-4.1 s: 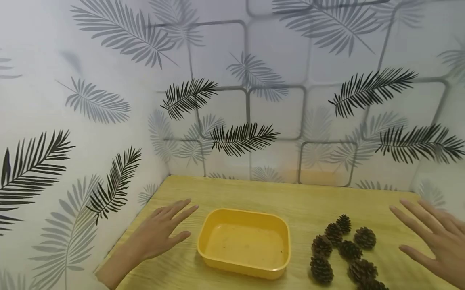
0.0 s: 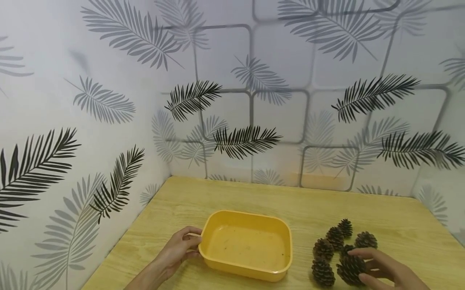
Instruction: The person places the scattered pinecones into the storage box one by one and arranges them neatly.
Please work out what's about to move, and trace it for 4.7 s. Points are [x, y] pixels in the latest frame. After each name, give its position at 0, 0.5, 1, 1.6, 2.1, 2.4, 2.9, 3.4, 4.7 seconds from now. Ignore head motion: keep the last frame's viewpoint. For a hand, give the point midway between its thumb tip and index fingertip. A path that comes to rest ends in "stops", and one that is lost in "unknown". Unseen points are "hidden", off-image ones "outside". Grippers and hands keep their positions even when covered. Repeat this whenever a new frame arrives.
dark brown pinecone: [352, 269] [337, 253] [309, 238] [291, 232] [281, 231] [273, 231] [247, 235] [234, 231] [229, 229]
right hand: [343, 250] [330, 237] [305, 224] [289, 218] [279, 218] [271, 218] [246, 223] [234, 221] [229, 221]

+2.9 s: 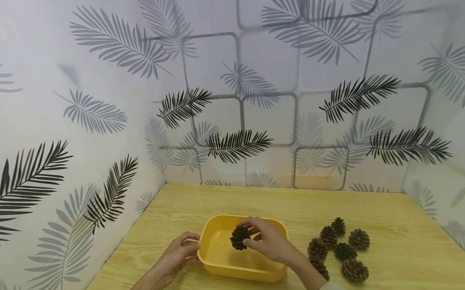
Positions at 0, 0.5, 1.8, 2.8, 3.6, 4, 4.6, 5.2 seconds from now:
dark brown pinecone: [240, 238] [228, 234] [224, 233] [222, 235] stops
right hand: [240, 225] [228, 224] [224, 224] [227, 225] [231, 224] [237, 223] [242, 222] [256, 222]

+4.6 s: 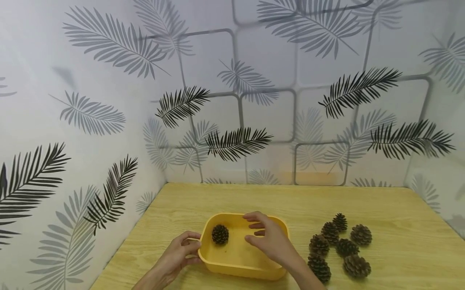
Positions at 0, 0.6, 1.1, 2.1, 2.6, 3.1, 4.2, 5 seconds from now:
right hand: [242, 220] [256, 220] [263, 224] [288, 227] [296, 230] [302, 233] [306, 242] [304, 253]

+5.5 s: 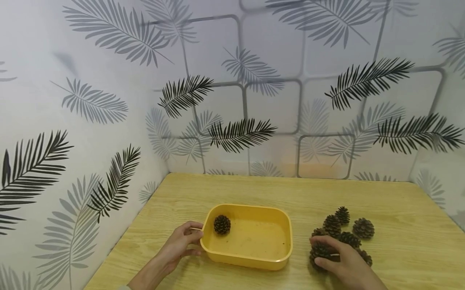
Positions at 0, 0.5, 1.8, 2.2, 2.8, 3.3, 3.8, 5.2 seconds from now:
dark brown pinecone: [320, 255] [319, 250] [310, 237] [302, 236] [289, 234] [271, 235] [263, 233] [233, 234]
right hand: [305, 240] [305, 232] [299, 220] [292, 220] [280, 219] [265, 222] [256, 221] [230, 222]

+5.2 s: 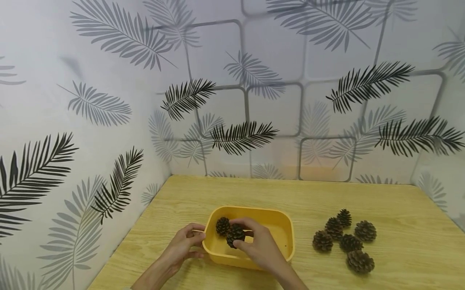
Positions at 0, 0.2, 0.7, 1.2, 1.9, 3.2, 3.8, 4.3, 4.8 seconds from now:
dark brown pinecone: [235, 236] [229, 236] [222, 236] [217, 245] stops
right hand: [232, 224] [227, 224] [220, 225] [220, 231] [222, 231] [230, 217] [241, 212] [256, 213] [274, 215]

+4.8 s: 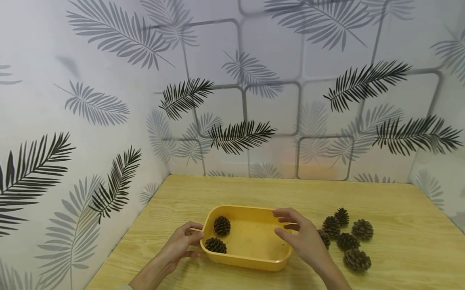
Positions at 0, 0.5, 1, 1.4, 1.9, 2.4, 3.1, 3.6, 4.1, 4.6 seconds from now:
reddish brown pinecone: [323, 238] [323, 238] [323, 238] [323, 238] [323, 238] [323, 238] [320, 238] [319, 237] [316, 235] [306, 225]
right hand: [271, 214] [285, 213] [294, 212] [301, 215] [306, 219] [307, 223] [306, 224] [306, 226] [304, 226] [296, 216]

